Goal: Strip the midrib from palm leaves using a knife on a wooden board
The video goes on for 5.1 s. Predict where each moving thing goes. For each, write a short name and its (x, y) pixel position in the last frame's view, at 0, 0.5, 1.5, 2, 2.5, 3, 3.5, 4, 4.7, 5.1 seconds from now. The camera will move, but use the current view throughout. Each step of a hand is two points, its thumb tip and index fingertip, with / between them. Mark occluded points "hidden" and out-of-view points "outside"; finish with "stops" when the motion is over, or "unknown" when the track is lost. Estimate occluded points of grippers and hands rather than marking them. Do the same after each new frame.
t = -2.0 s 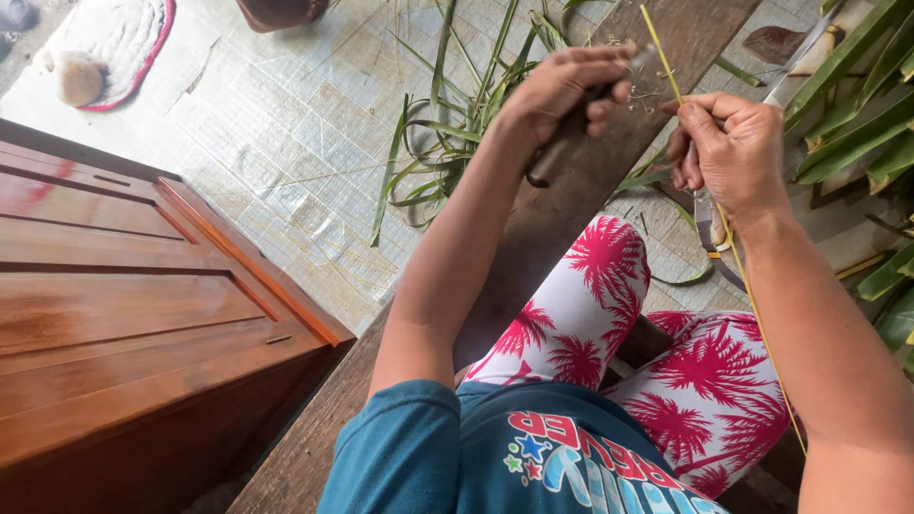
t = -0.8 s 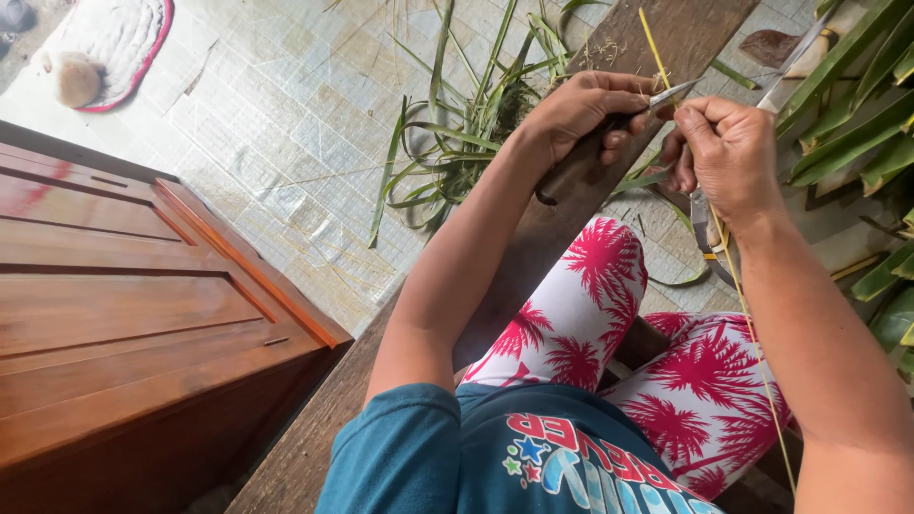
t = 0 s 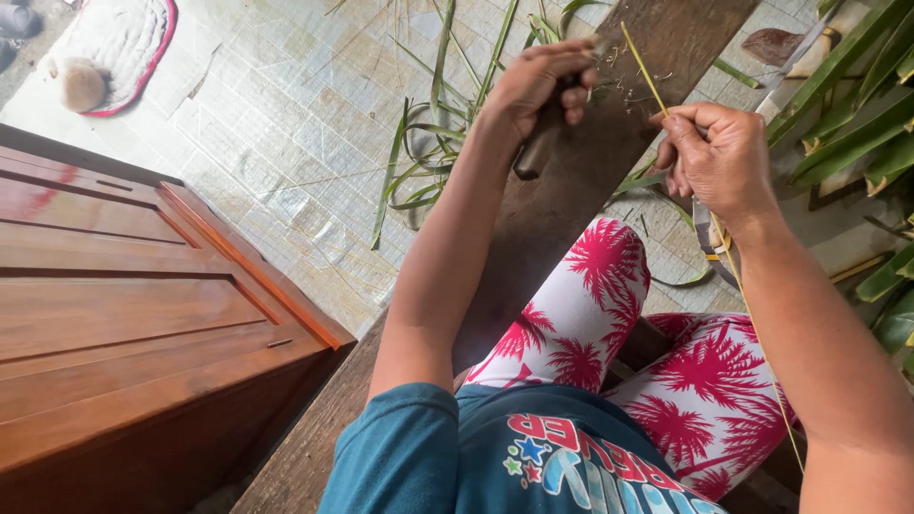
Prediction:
knife with dark wooden handle: (554, 109) (585, 120) (590, 122) (548, 100) (601, 136) (607, 136) (585, 121) (539, 107) (578, 138) (512, 106)
left hand: (588, 54)/(602, 39) (617, 83)/(631, 72) (623, 86)/(637, 77) (576, 42)/(589, 25) (641, 104)/(656, 95) (645, 101)/(661, 95) (620, 81)/(637, 68) (565, 53)/(575, 42) (612, 99)/(619, 92) (534, 48)/(545, 31)
right hand: (668, 123)/(653, 126) (665, 122)/(651, 122) (670, 118)/(655, 128) (672, 119)/(654, 132) (682, 111)/(668, 126) (681, 109)/(665, 124) (675, 114)/(661, 129) (656, 131)/(646, 148) (664, 131)/(653, 150) (651, 139)/(641, 151)

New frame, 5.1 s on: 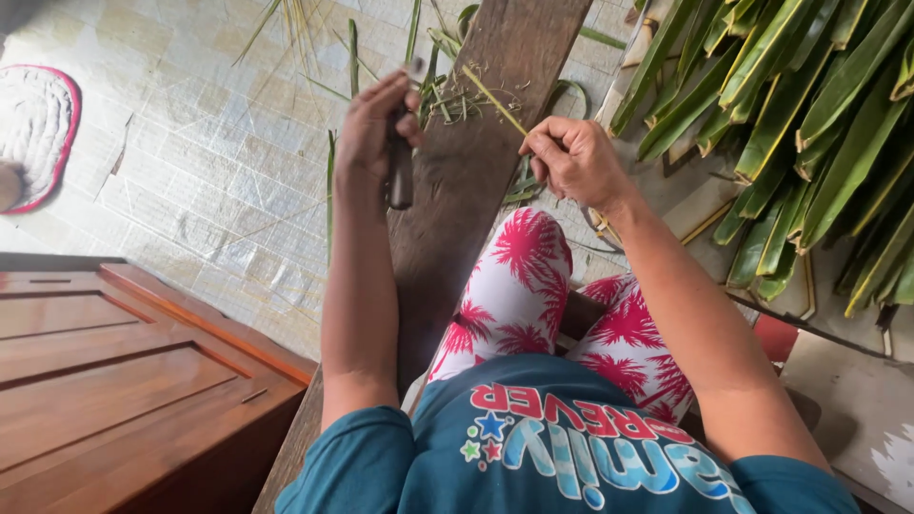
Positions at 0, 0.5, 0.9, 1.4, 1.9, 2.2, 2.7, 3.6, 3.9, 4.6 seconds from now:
knife with dark wooden handle: (401, 136) (485, 170) (464, 158) (454, 166) (485, 170) (467, 162) (421, 147) (440, 156) (481, 165) (491, 166)
left hand: (403, 80)/(412, 60) (502, 137)/(515, 123) (482, 122)/(495, 107) (474, 114)/(485, 95) (501, 135)/(510, 125) (485, 124)/(496, 114) (428, 94)/(444, 79) (453, 102)/(470, 86) (498, 126)/(509, 109) (508, 128)/(517, 114)
right hand: (529, 141)/(524, 154) (531, 141)/(528, 145) (530, 148)/(528, 153) (527, 144)/(527, 146) (526, 139)/(528, 147) (524, 143)/(526, 151) (524, 154)/(524, 158) (531, 146)/(530, 152) (537, 136)/(537, 148) (546, 128)/(541, 144)

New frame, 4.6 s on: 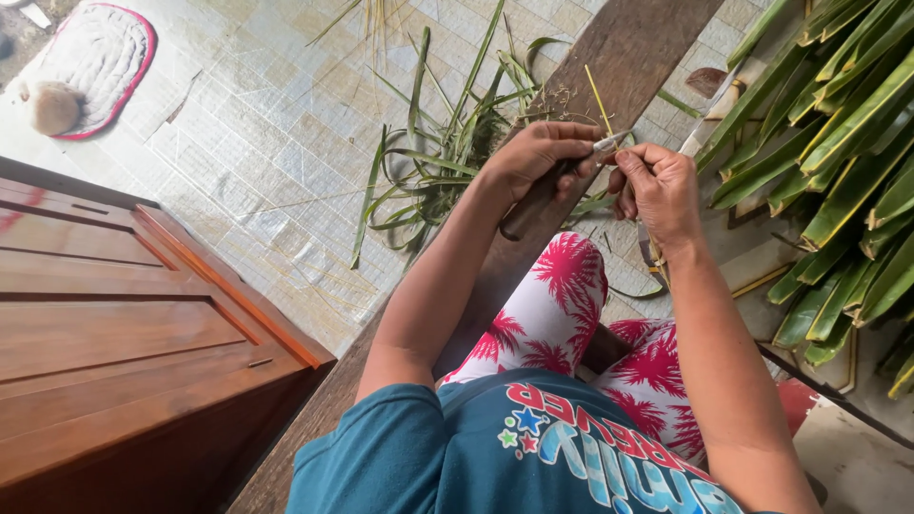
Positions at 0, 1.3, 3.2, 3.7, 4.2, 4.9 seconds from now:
knife with dark wooden handle: (557, 176) (505, 129) (267, 230) (320, 273) (304, 263) (554, 203)
thin yellow palm midrib: (654, 250) (652, 248) (229, 154) hidden hidden hidden
left hand: (584, 143)/(594, 133) (512, 84)/(523, 71) (259, 193)/(262, 199) (308, 252)/(310, 265) (277, 248)/(284, 242) (574, 154)/(594, 145)
right hand: (623, 150)/(614, 164) (604, 164)/(596, 172) unknown

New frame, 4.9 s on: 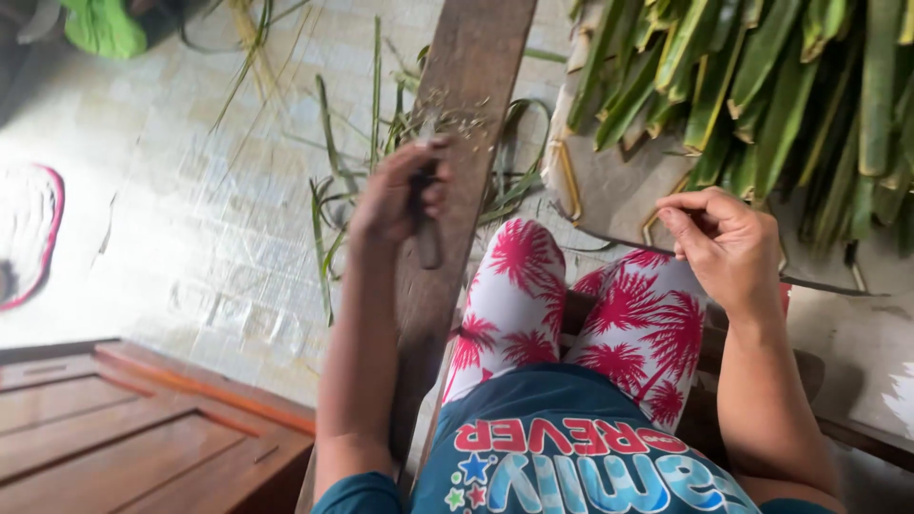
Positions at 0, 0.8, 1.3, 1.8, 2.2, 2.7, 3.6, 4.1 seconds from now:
knife with dark wooden handle: (424, 200) (554, 176) (557, 156) stops
left hand: (426, 151)/(448, 136) (572, 140)/(592, 142) (581, 118)/(590, 125) (585, 117)/(602, 122) stops
right hand: (667, 217)/(665, 207) (878, 109)/outside outside outside outside (804, 49)/(820, 20) (810, 113)/(834, 130) (875, 47)/(879, 42)

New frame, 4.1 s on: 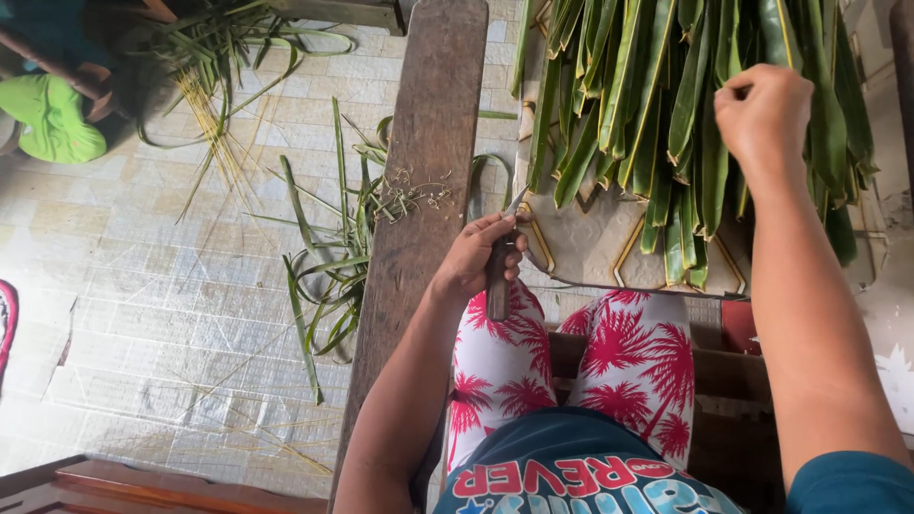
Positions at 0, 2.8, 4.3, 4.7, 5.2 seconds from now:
knife with dark wooden handle: (501, 254) (492, 236) (466, 274) (460, 262) (417, 250)
long green palm leaf: hidden (667, 69) (426, 146) (403, 156) (364, 185)
left hand: (510, 218)/(526, 217) (500, 203)/(520, 199) (466, 242)/(481, 238) (457, 230)/(473, 230) (415, 221)/(418, 214)
right hand: (728, 93)/(729, 89) (696, 141)/(680, 137) (491, 208)/(498, 217) (483, 220)/(495, 227) (482, 242)/(487, 237)

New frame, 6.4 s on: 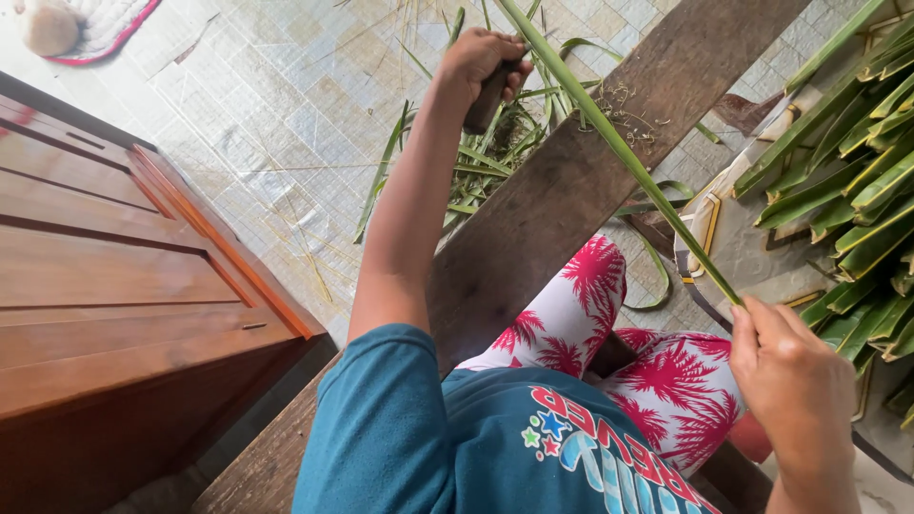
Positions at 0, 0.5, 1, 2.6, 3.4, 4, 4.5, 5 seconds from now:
knife with dark wooden handle: (497, 79) (472, 34) (465, 27) (525, 75) (605, 86) (589, 87) (568, 60) (581, 68)
long green palm leaf: (600, 121) (621, 141) (729, 147) (859, 158) (857, 135) (787, 119) (757, 125) (700, 149)
thin green leaf strip: hidden hidden (580, 70) (581, 51) hidden hidden hidden hidden
left hand: (520, 45)/(526, 49) (486, 2)/(493, 10) outside (549, 16)/(545, 43) (659, 60)/(653, 60) (638, 62)/(618, 60) (629, 25)/(606, 10) (613, 5)/(624, 19)
right hand: (752, 316)/(751, 298) (811, 356)/(801, 334) (823, 309)/(828, 294) (909, 125)/(885, 123) (817, 185)/(789, 199) (759, 196)/(741, 205) (741, 210)/(722, 214) (719, 277)/(696, 266)

